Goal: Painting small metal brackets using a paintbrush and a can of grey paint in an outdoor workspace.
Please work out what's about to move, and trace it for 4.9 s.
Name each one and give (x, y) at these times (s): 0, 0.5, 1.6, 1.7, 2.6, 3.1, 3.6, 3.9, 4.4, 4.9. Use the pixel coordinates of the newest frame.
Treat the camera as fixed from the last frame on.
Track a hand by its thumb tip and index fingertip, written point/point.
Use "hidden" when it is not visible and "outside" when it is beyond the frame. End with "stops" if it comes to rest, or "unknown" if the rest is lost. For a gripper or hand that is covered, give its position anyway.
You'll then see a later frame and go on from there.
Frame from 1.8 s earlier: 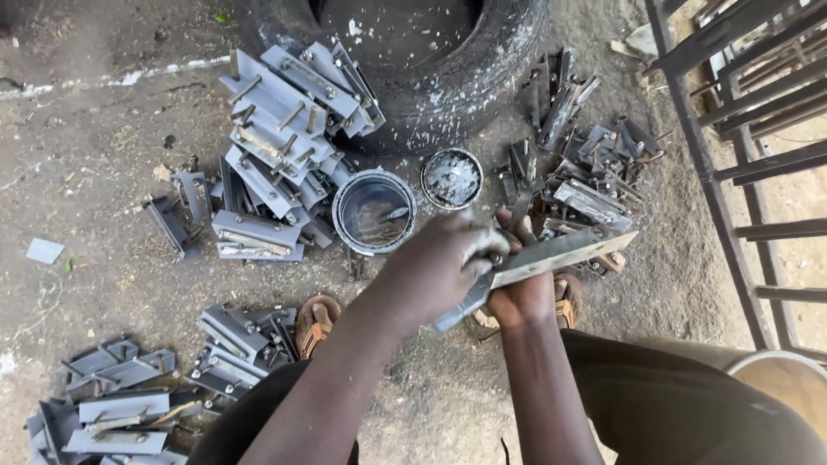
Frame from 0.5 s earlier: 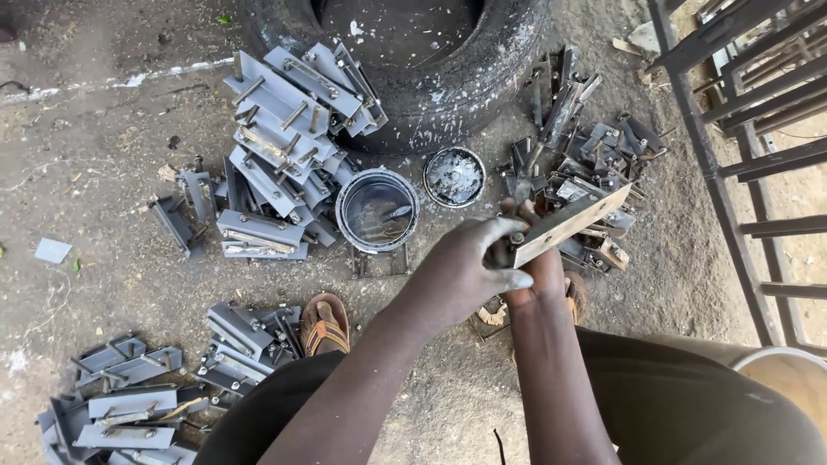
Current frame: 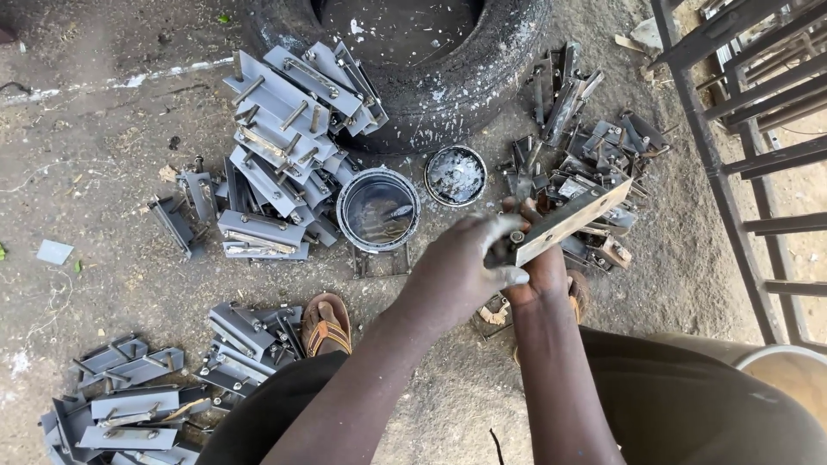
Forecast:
metal angle bracket with holes: (570, 222) (565, 218) (561, 225) (539, 230) (407, 191) (282, 156) (218, 161) (221, 162) (271, 153) (374, 181)
paintbrush with yellow and green handle: hidden (514, 247) (504, 273) (502, 287) (483, 273) (438, 212) (375, 209) (375, 207) (405, 195) (508, 166)
left hand: (518, 266)/(505, 230) (512, 259)/(506, 229) (491, 252)/(489, 215) (490, 242)/(487, 214) (405, 188)/(399, 190) (269, 151)/(302, 157) (203, 154)/(221, 129) (206, 149)/(225, 129) (245, 144)/(275, 138) (355, 166)/(371, 167)
right hand: (528, 200)/(512, 199) (522, 203)/(506, 201) (525, 208)/(506, 213) (522, 213)/(505, 220) (476, 263)/(476, 259) (438, 209)/(442, 208) (376, 211)/(384, 212) (371, 209)/(383, 208) (403, 190)/(407, 187) (515, 164)/(506, 145)

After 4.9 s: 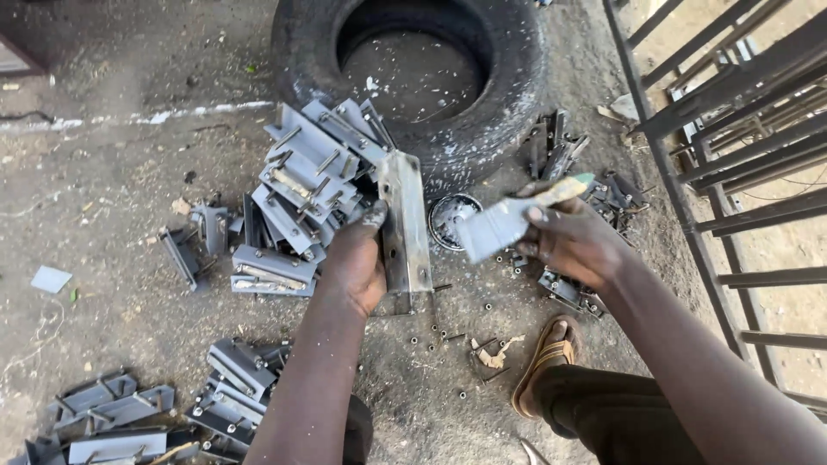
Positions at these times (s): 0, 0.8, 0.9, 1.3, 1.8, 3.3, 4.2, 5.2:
metal angle bracket with holes: (404, 222) (487, 246) (487, 249) (452, 214) (459, 220) (493, 254) (466, 246) (485, 226)
paintbrush with yellow and green handle: (523, 214) (614, 202) (625, 194) (552, 272) (548, 270) (628, 178) (616, 191) (594, 185)
left hand: (391, 208)/(400, 209) (477, 225)/(484, 227) (474, 229)/(480, 230) (443, 201)/(460, 206) (451, 206)/(474, 213) (477, 252)/(482, 245) (459, 236)/(460, 237) (467, 251)/(457, 244)
right hand: (530, 214)/(521, 196) (584, 227)/(587, 211) (593, 213)/(594, 197) (533, 288)/(521, 265) (539, 283)/(523, 263) (608, 191)/(596, 173) (597, 204)/(588, 191) (583, 192)/(580, 177)

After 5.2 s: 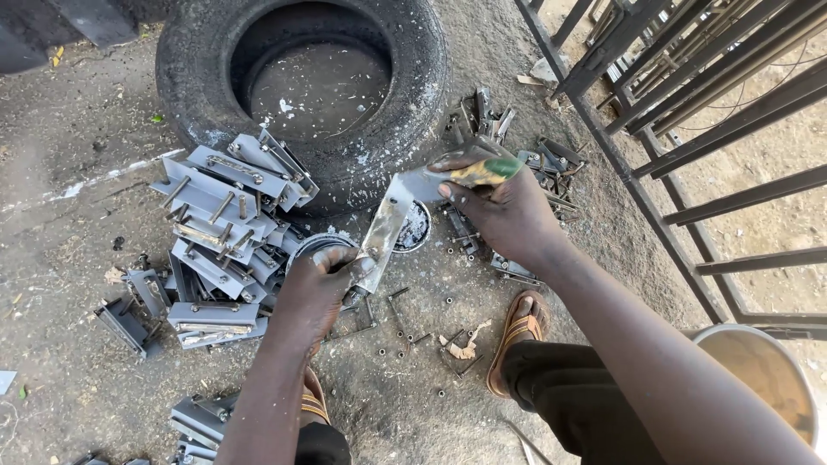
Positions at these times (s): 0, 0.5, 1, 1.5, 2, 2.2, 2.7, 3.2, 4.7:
metal angle bracket with holes: (385, 235) (394, 233) (397, 221) (386, 222) (385, 202) (389, 207) (387, 193) (395, 196) (382, 186)
paintbrush with yellow and green handle: (459, 177) (453, 174) (458, 164) (456, 156) (425, 210) (487, 129) (514, 122) (462, 156) (433, 205)
left hand: (368, 266)/(364, 258) (360, 263)/(362, 258) (360, 257)/(360, 246) (355, 257)/(356, 245) (353, 248)/(356, 237) (350, 246)/(356, 235) (352, 240)/(357, 233) (355, 244)/(359, 229) (347, 237)/(352, 224)
right hand: (450, 187)/(445, 172) (443, 180)/(439, 166) (442, 180)/(436, 164) (448, 173)/(442, 153) (421, 209)/(432, 184) (470, 145)/(472, 121) (490, 135)/(500, 111) (456, 182)/(447, 157) (423, 207)/(418, 190)

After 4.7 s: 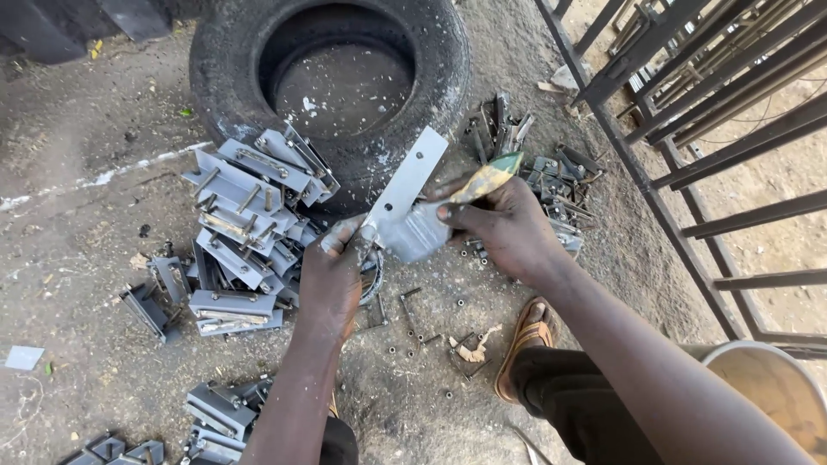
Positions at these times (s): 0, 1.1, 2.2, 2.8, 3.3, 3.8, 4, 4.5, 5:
metal angle bracket with holes: (404, 187) (409, 210) (398, 227) (371, 229) (239, 212) (223, 215) (226, 216) (287, 222) (387, 223)
paintbrush with yellow and green handle: (455, 207) (522, 135) (416, 244) (405, 259) (358, 263) (335, 270) (347, 266) (425, 206) (447, 189)
left hand: (369, 235)/(374, 223) (369, 246)/(371, 232) (381, 248)/(375, 238) (342, 258)/(349, 261) (221, 253)/(242, 251) (209, 257)/(231, 258) (211, 256)/(234, 254) (254, 250)/(278, 258) (352, 247)/(367, 264)
right hand: (446, 208)/(441, 192) (510, 151)/(510, 127) (425, 249)/(419, 235) (406, 264)/(390, 244) (353, 267)/(352, 257) (325, 281)/(342, 278) (343, 278)/(353, 270) (427, 194)/(423, 204) (440, 179)/(438, 189)

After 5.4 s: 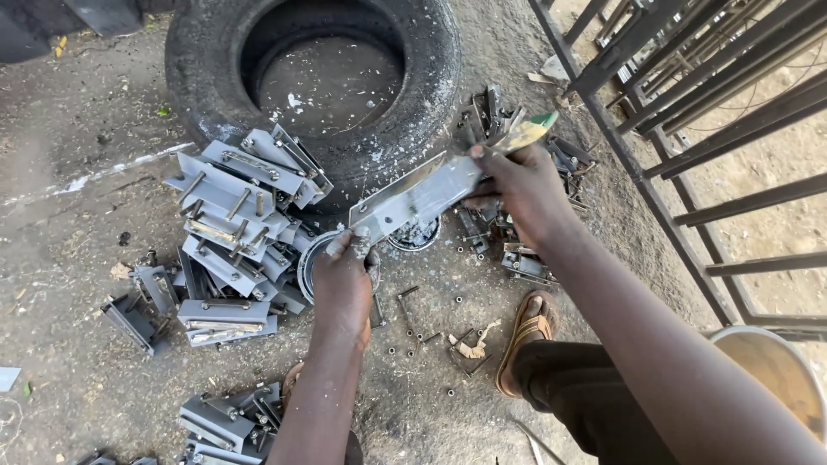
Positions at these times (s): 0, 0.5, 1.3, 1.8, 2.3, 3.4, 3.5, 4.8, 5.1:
metal angle bracket with holes: (402, 203) (397, 209) (395, 203) (403, 228) (405, 228) (384, 218) (380, 207) (386, 193) (382, 195)
paintbrush with yellow and green handle: (488, 155) (501, 144) (524, 137) (427, 198) (416, 203) (413, 202) (455, 167) (518, 133) (518, 132)
left hand: (362, 239)/(376, 238) (359, 241)/(373, 241) (356, 236)/(370, 242) (353, 253)/(371, 255) (359, 254)/(383, 270) (333, 240)/(343, 247) (323, 240)/(335, 247) (336, 242)/(341, 249) (337, 236)/(341, 244)
right hand: (469, 156)/(466, 163) (494, 144)/(492, 147) (519, 136)/(517, 142) (418, 216)/(420, 199) (420, 217)/(415, 200) (416, 215)/(413, 194) (443, 190)/(444, 169) (492, 146)/(499, 130) (492, 155)/(493, 138)

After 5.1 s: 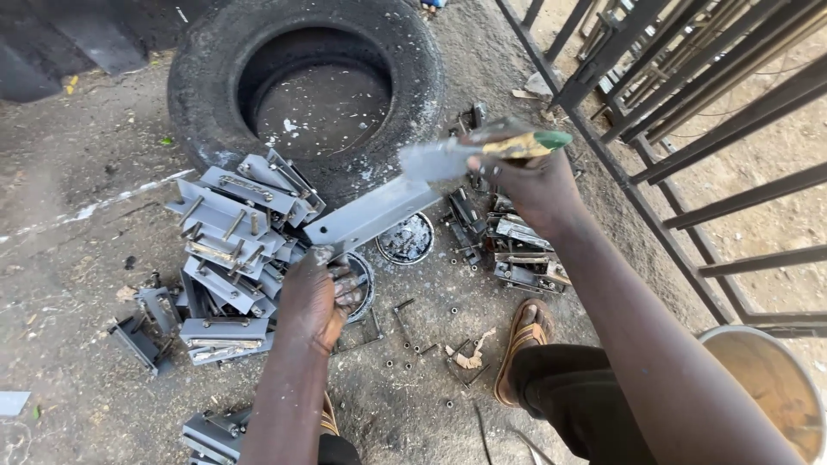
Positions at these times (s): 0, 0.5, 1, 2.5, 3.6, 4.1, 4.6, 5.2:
paintbrush with yellow and green handle: (485, 151) (477, 161) (458, 163) (402, 210) (438, 158) (485, 134) (462, 156) (486, 146)
left hand: (329, 253)/(333, 260) (334, 250)/(334, 255) (328, 251)/(334, 256) (357, 240)/(368, 250) (349, 231)/(356, 245) (332, 238)/(340, 244) (344, 238)/(353, 244) (336, 241)/(342, 251)
right hand: (462, 172)/(464, 157) (468, 182)/(465, 168) (440, 183)/(442, 170) (407, 219)/(397, 204) (428, 177)/(426, 158) (473, 153)/(470, 132) (456, 172)/(445, 159) (463, 155)/(462, 149)

